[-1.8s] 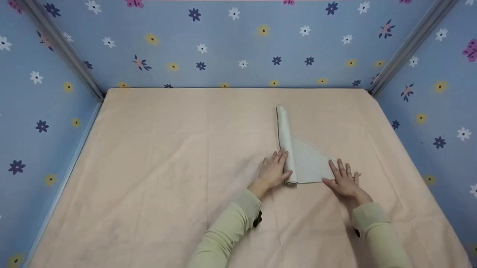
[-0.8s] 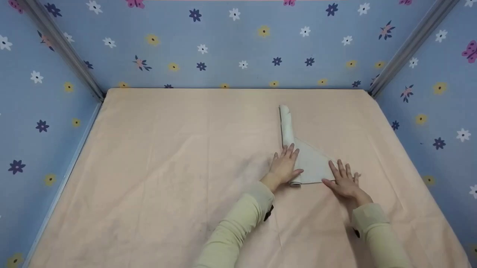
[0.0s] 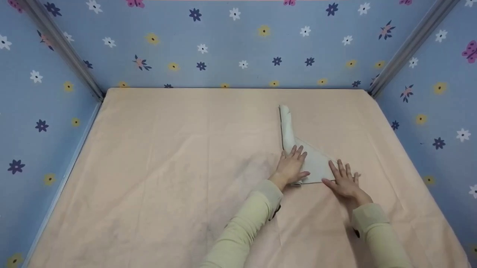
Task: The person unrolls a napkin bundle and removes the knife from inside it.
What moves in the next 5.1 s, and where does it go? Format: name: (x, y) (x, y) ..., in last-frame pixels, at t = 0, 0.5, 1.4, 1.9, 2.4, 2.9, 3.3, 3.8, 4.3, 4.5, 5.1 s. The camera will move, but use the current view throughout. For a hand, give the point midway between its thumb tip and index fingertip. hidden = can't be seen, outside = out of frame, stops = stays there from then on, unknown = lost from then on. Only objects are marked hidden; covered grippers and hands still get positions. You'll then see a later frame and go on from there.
pale green cloth napkin: (308, 157) hidden hidden hidden hidden hidden (301, 156) stops

